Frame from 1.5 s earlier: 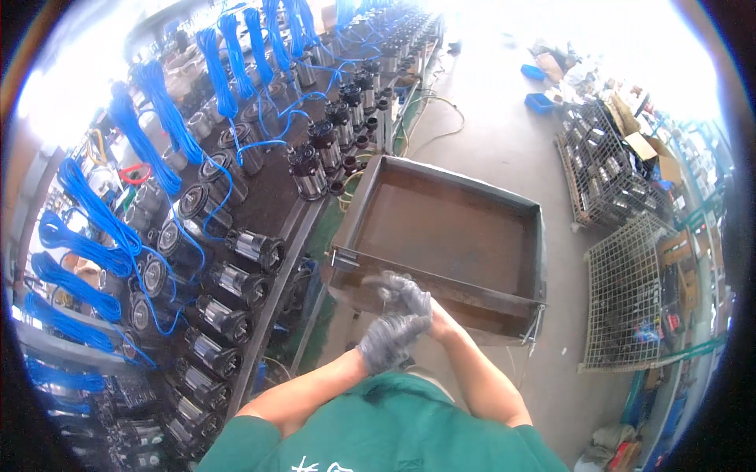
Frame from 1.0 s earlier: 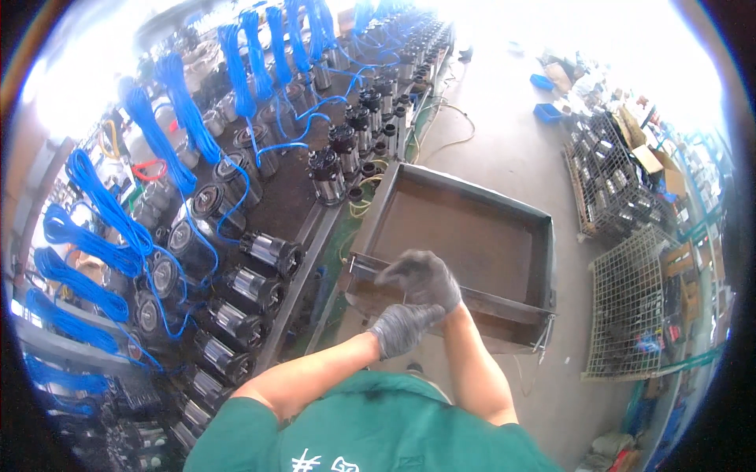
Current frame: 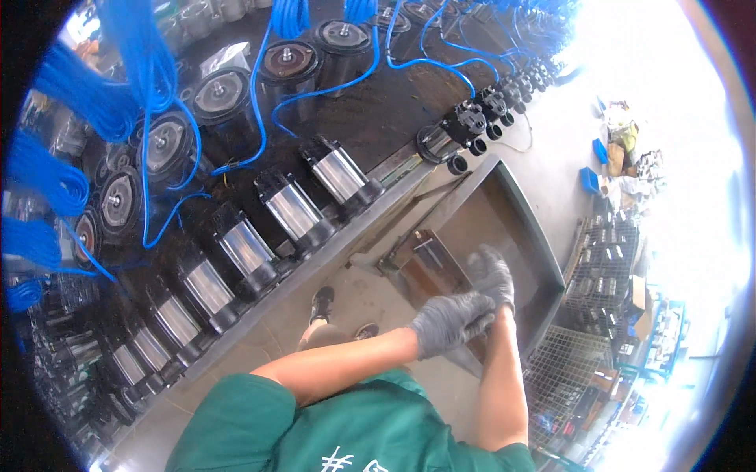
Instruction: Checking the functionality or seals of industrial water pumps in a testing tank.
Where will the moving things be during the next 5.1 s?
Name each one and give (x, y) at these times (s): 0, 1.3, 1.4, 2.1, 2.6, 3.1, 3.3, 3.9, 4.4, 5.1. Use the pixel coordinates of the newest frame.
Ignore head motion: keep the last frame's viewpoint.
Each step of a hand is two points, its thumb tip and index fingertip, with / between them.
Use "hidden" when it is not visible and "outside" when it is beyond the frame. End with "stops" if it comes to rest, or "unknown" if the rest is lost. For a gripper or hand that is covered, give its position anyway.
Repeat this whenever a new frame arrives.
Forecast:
rusty metal test tank cart: (484, 248) (476, 266) (471, 265) (474, 260) (482, 251) (470, 239) (466, 228) (484, 230) (484, 234) (505, 231)
left hand: (485, 322)/(486, 312) (469, 264)/(457, 258) (463, 260)/(449, 254) (468, 234)/(450, 234) (482, 216)/(459, 210) (459, 173)/(445, 177) (456, 161)/(442, 163) (505, 225)/(499, 225) (510, 230)/(494, 232) (523, 240)/(519, 233)
right hand: (476, 261)/(477, 252) (517, 337)/(517, 335) (516, 338)/(513, 338) (520, 322)/(511, 331) (527, 311)/(522, 316) (522, 300)/(513, 299) (518, 295)/(514, 291) (522, 291)/(518, 286) (529, 291)/(519, 290) (549, 277)/(541, 277)

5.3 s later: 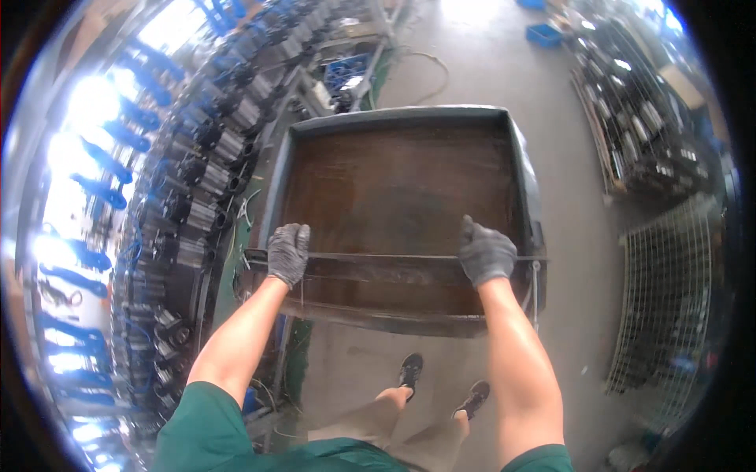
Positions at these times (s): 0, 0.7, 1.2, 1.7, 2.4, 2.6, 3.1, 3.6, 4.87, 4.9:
rusty metal test tank cart: (396, 212) (400, 209) (398, 194) (401, 187) (407, 190) (403, 188) (407, 183) stops
steel and black water pump: (183, 250) (183, 250) (183, 250) (183, 250) (183, 250) (181, 251) (164, 243) (311, 238) (329, 233) (331, 233)
coiled blue power cable: (79, 250) (79, 250) (79, 250) (79, 250) (79, 250) (79, 250) (79, 250) (79, 250) (81, 203) (83, 209)
left hand: (308, 228)/(304, 231) (282, 204)/(282, 211) (289, 182)/(287, 185) (297, 180)/(296, 188) (196, 235)/(198, 238) (155, 251)/(162, 251) (145, 241)/(161, 255) (260, 220)/(273, 228) (95, 207)/(95, 206) (96, 218)/(99, 216)
right hand: (468, 223)/(472, 241) (462, 203)/(472, 225) (462, 188)/(474, 204) (466, 186)/(480, 202) (477, 194)/(482, 202) (488, 196)/(484, 196) (291, 252)/(303, 250) (351, 237)/(355, 221) (355, 219)/(366, 212) (357, 220)/(368, 213)

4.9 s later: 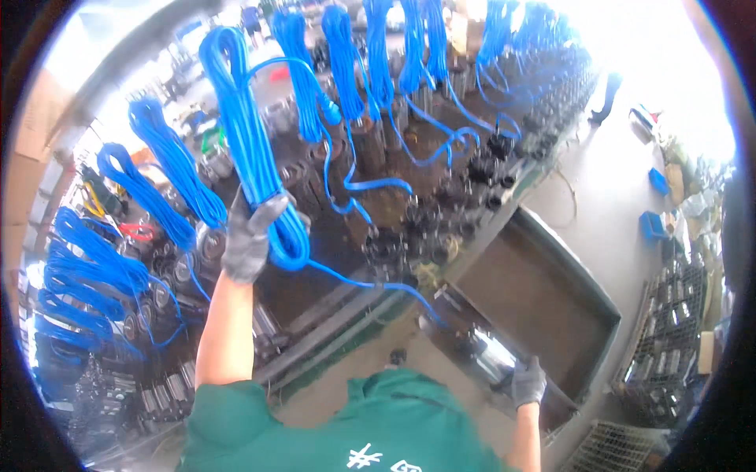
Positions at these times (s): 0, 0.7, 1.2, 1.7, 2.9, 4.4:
steel and black water pump: (493, 355) (483, 357) (480, 357) (469, 347) stops
coiled blue power cable: (253, 149) (335, 274) stops
left hand: (281, 192)/(274, 179) (413, 321)/(411, 312) (465, 353)/(456, 331) (461, 352)/(453, 327) stops
right hand: (522, 365)/(527, 361) (513, 367)/(517, 363) (515, 378)/(524, 371) (548, 427)/(543, 429) (512, 390)/(511, 387) (532, 382)/(507, 388)

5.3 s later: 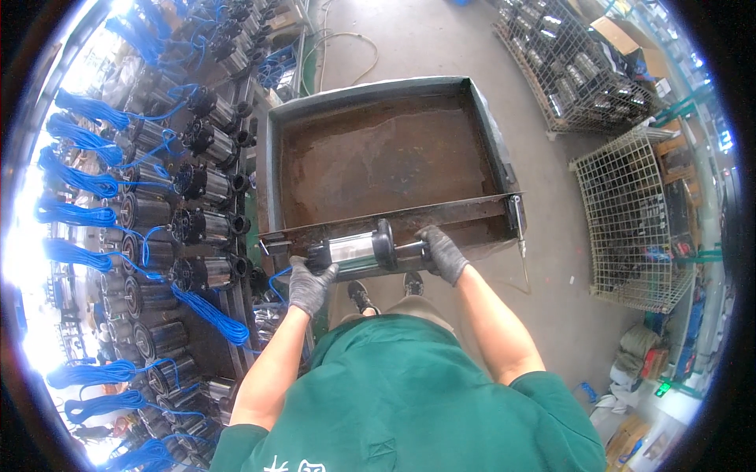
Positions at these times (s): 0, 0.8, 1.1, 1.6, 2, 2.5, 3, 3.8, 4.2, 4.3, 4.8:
right hand: (419, 232)/(416, 234) (423, 235)/(419, 250) (424, 236)/(420, 254) (422, 235)/(423, 254) (412, 256)/(422, 256) (421, 236)/(423, 238) (418, 233)/(415, 247) (423, 258)/(415, 232) (413, 242)/(415, 246) (411, 242)/(415, 246) (509, 238)/(523, 237)

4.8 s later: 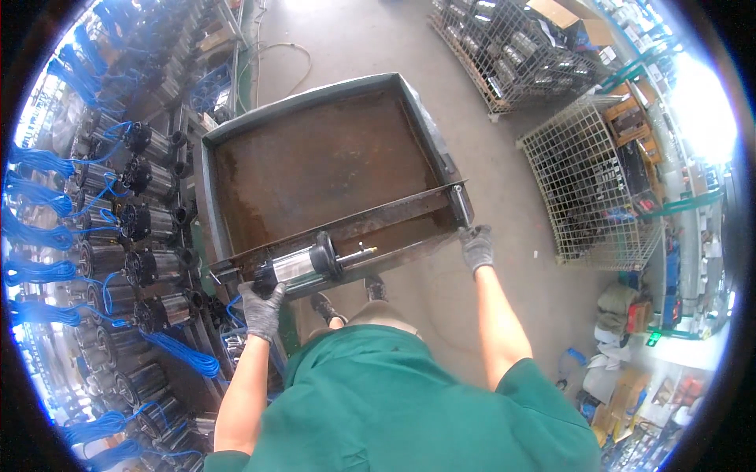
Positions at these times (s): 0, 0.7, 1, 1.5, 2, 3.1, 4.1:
steel and black water pump: (295, 267) (300, 267) (301, 267) (302, 268) (299, 267) (306, 266) (313, 263)
metal air chuck with hose: (464, 212) (419, 272) (396, 277) (394, 277) (439, 251) (453, 219) (453, 219)
metal valve adapter tube: (226, 273) (226, 273) (226, 273) (226, 273) (226, 273) (238, 268) (245, 285)
left hand: (282, 286)/(254, 280) (286, 285)/(260, 279) (286, 286)/(259, 281) (287, 285)/(259, 282) (285, 286)/(259, 281) (225, 266)/(225, 269) (239, 282)/(243, 285)
right hand: (458, 227)/(473, 224) (394, 234)/(392, 238) (386, 234)/(379, 243) (382, 236)/(379, 244) (426, 213)/(424, 215) (328, 232)/(332, 223) (336, 227)/(341, 225)

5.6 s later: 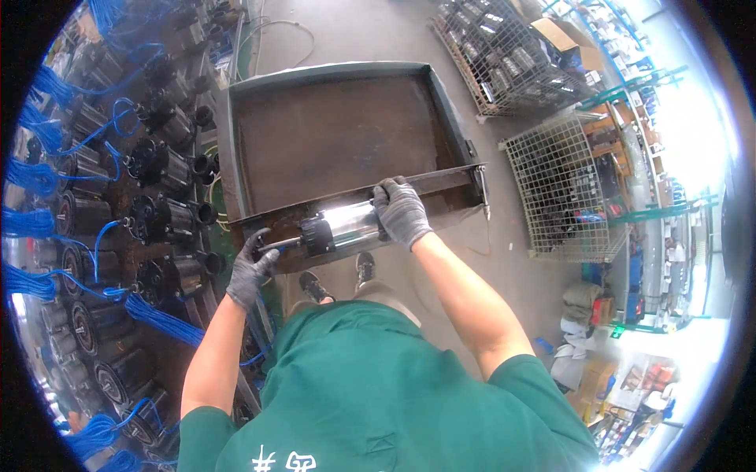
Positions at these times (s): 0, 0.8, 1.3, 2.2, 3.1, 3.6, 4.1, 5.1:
metal air chuck with hose: (484, 192) (484, 192) (484, 192) (484, 192) (481, 192) (438, 196) (266, 284) (251, 274)
left hand: (271, 248)/(271, 234) (275, 257)/(271, 239) (268, 243)/(275, 233) (273, 252)/(267, 235) (256, 263)/(237, 241) (337, 253)/(315, 226) (224, 256)/(229, 252) (251, 238)/(259, 251)
right hand: (378, 189)/(381, 190) (382, 189)/(384, 190) (382, 189)/(384, 191) (380, 190)/(382, 191) (466, 198)/(472, 196) (432, 229)/(430, 221) (362, 236)/(355, 223) (378, 206)/(371, 200)

